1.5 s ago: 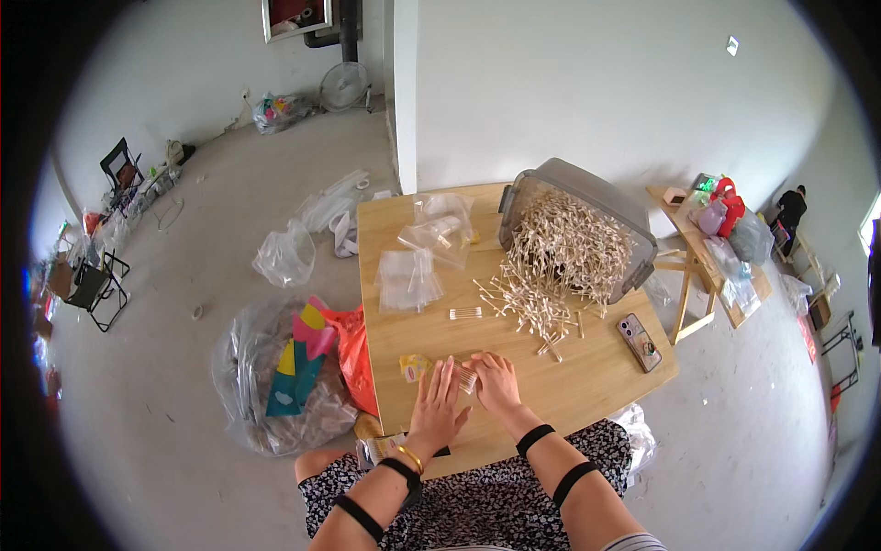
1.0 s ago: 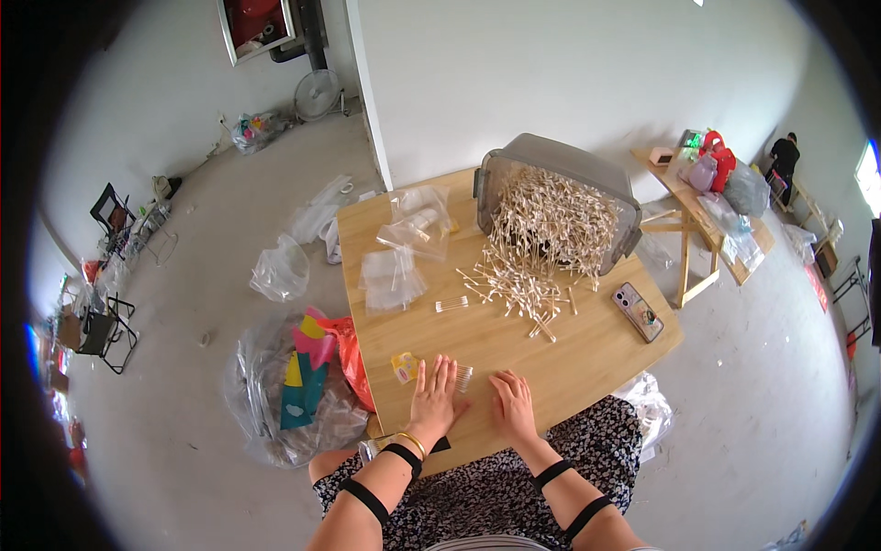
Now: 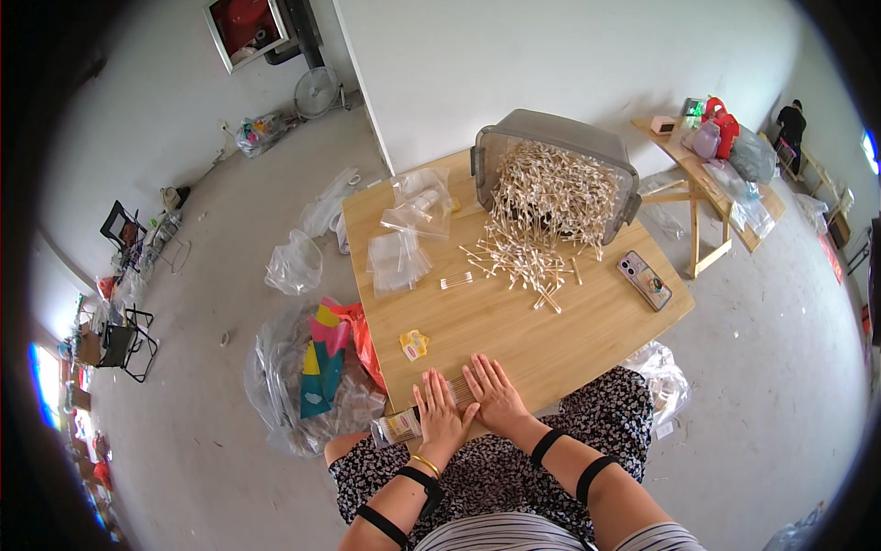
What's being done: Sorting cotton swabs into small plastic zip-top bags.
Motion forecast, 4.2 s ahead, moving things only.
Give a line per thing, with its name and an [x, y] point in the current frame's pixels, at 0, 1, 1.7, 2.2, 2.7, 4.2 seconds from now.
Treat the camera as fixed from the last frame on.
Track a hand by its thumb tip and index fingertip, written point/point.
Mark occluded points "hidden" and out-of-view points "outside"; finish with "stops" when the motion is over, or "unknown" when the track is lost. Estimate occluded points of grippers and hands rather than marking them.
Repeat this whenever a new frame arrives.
row of cotton swabs: [460, 391] hidden [452, 393] [454, 388] [459, 391] [428, 416]
left hand: [479, 405]/[438, 375] [454, 299]/[454, 294] [444, 374]/[445, 372] [446, 406]/[424, 381] [476, 401]/[449, 374] [369, 410]/[385, 419]

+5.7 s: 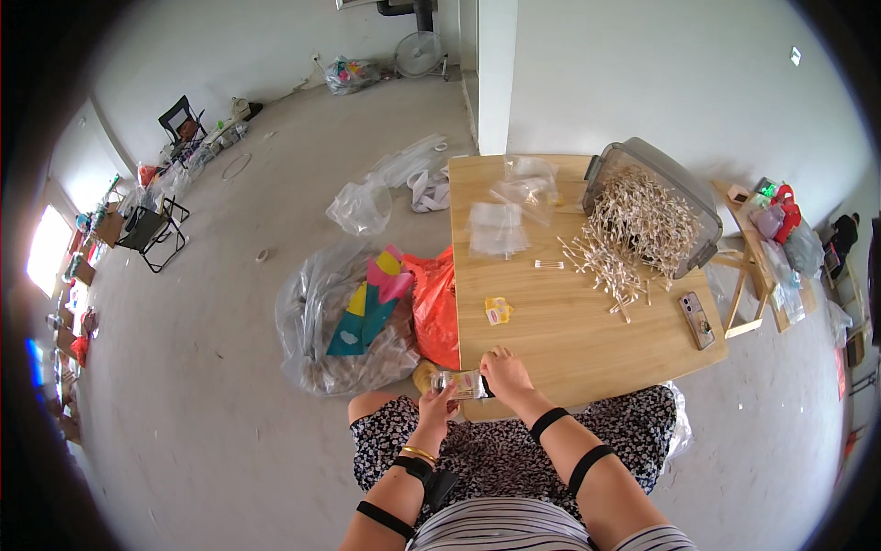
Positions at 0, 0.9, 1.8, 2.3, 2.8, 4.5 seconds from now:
small zip-top bag with yellow label: [458, 384] [456, 384] [452, 387] [443, 387] [391, 388] [549, 532]
row of cotton swabs: [464, 384] [463, 384] [457, 384] [446, 383] [391, 378] [505, 420]
left hand: [450, 379]/[448, 385] [429, 370]/[439, 383] [453, 377]/[450, 376] [454, 376]/[450, 376] [389, 376]/[395, 373] [519, 423]/[517, 400]
right hand: [485, 368]/[486, 368] [485, 394]/[491, 365] [477, 390]/[479, 370] [476, 393]/[466, 384] [403, 389]/[411, 386] [535, 422]/[540, 412]

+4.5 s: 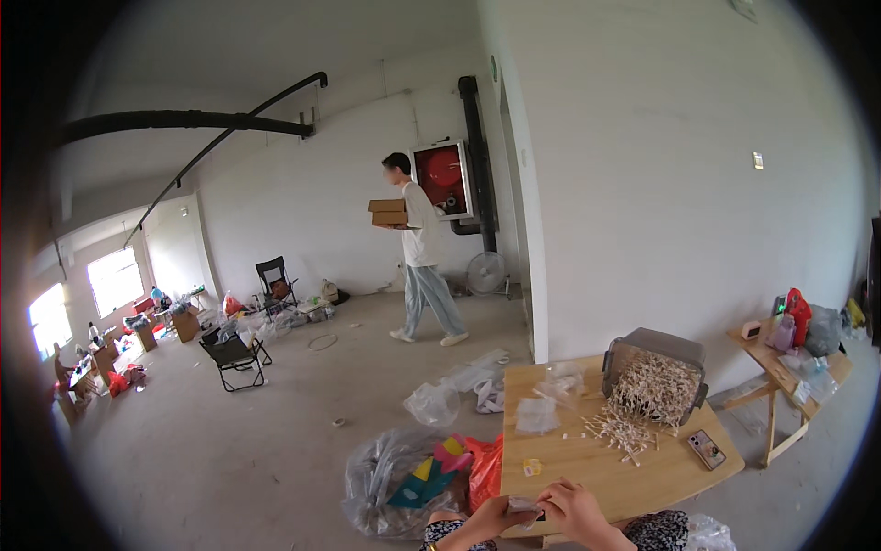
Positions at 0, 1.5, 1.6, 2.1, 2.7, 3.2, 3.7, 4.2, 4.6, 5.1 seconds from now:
small zip-top bag with yellow label: [522, 508] [531, 509] [530, 508] [531, 512] [531, 506] [537, 503] [541, 503] [542, 520] [540, 529] [535, 527]
row of cotton swabs: [522, 511] [532, 513] [531, 512] [531, 516] [531, 511] [536, 506] [540, 505] [541, 522] stops
left hand: [533, 516]/[534, 506] [538, 515]/[534, 505] [537, 515]/[531, 507] [529, 508]/[529, 500] [527, 496]/[527, 493] [529, 492]/[530, 493] [537, 492]/[535, 493] [541, 516]/[531, 518] [536, 525]/[527, 526] [533, 522]/[524, 524]
right hand: [540, 508]/[544, 501] [536, 510]/[541, 504] [536, 509]/[541, 504] [544, 505]/[548, 502] [547, 497]/[546, 496] [552, 492]/[551, 491] [552, 493]/[553, 491] [544, 514]/[553, 518] [537, 525]/[548, 530] [535, 525]/[545, 525]

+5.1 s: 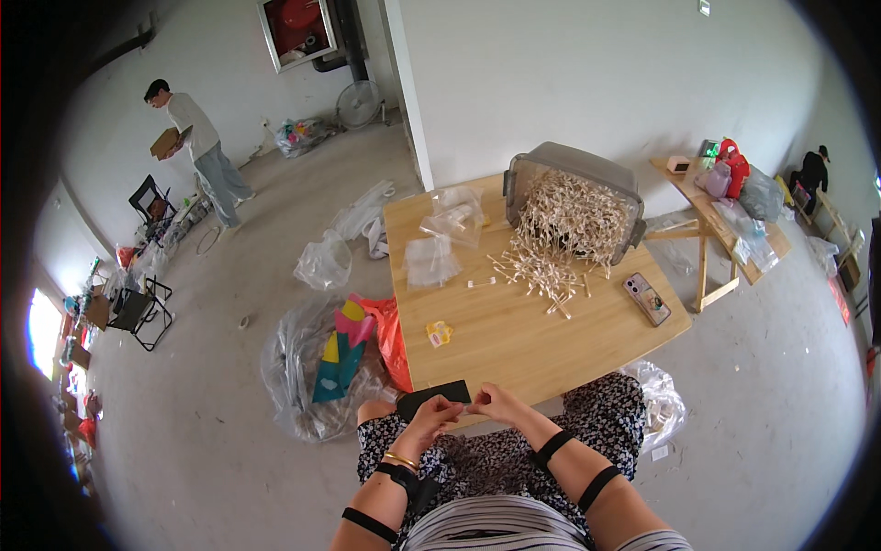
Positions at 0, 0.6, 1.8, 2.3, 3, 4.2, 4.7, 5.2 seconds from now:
left hand: [460, 406]/[451, 408] [478, 418]/[477, 415] [470, 414]/[471, 410] [474, 420]/[474, 415] [450, 404]/[449, 402] [467, 406]/[468, 403] [460, 348]/[452, 337] [443, 300]/[431, 276]
right hand: [464, 408]/[475, 403] [479, 380]/[481, 375] [472, 395]/[470, 390] [476, 388]/[478, 379] [473, 404]/[483, 401] [680, 401]/[685, 403] [538, 348]/[543, 335] [508, 358]/[517, 337]

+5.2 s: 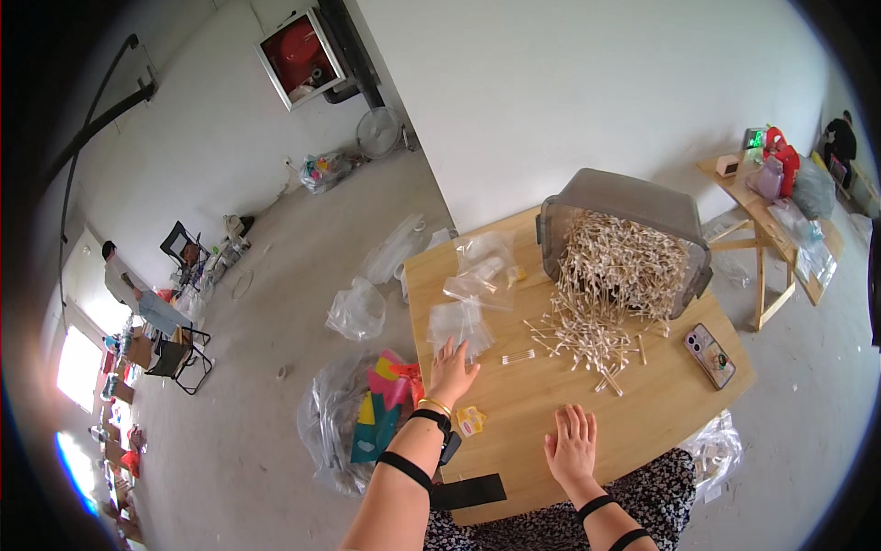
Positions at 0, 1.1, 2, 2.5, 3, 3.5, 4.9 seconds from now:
small clear zip-top bag: [454, 335] [462, 431] [467, 516] [491, 527] [486, 544] outside [452, 492]
left hand: [475, 368]/[460, 342] [490, 476]/[470, 447] [489, 517]/[475, 509] [480, 533]/[473, 524] outside/[457, 537] outside/[468, 543] [462, 506]/[452, 472]
right hand: [548, 437]/[559, 412] [529, 437]/[535, 427] [492, 506]/[497, 499] [482, 531]/[492, 522] [490, 527]/[500, 528] [483, 550]/[489, 549] [498, 517]/[505, 518]

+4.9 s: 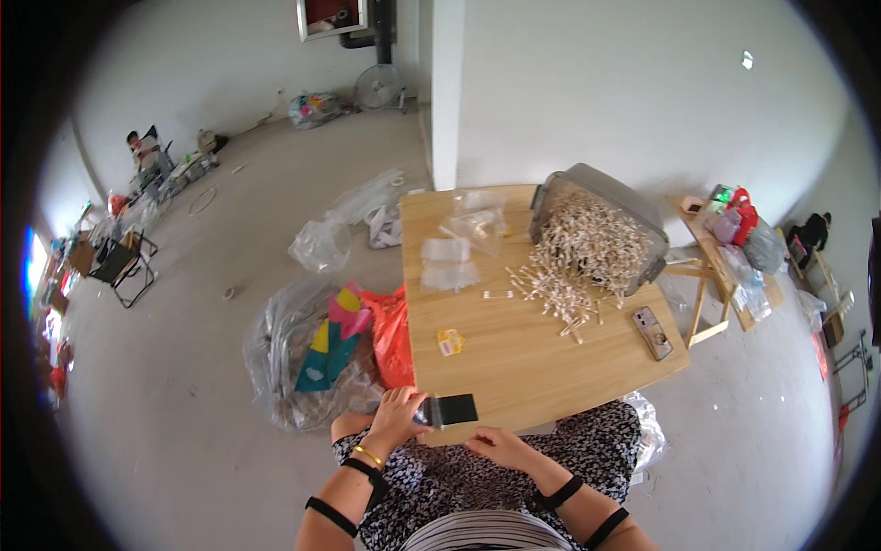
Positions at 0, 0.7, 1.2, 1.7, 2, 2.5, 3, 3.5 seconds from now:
flat black card: [449, 410] [457, 405] [431, 402] stops
handful of loose cotton swabs: hidden hidden [566, 310] [567, 308] [542, 341] [522, 359] [509, 357] [510, 359]
left hand: [429, 432]/[426, 394] [470, 418]/[462, 382] [489, 401]/[485, 369] [492, 402]/[489, 371] [490, 402]/[486, 371] [494, 399]/[489, 369] [494, 400]/[488, 368] [512, 371]/[502, 338]
right hand: [468, 442]/[473, 446] [515, 397]/[517, 397] [548, 317]/[570, 306] [556, 318]/[566, 306] [543, 346]/[548, 339] [525, 375]/[538, 353] [531, 363]/[534, 343] [526, 368]/[525, 356]

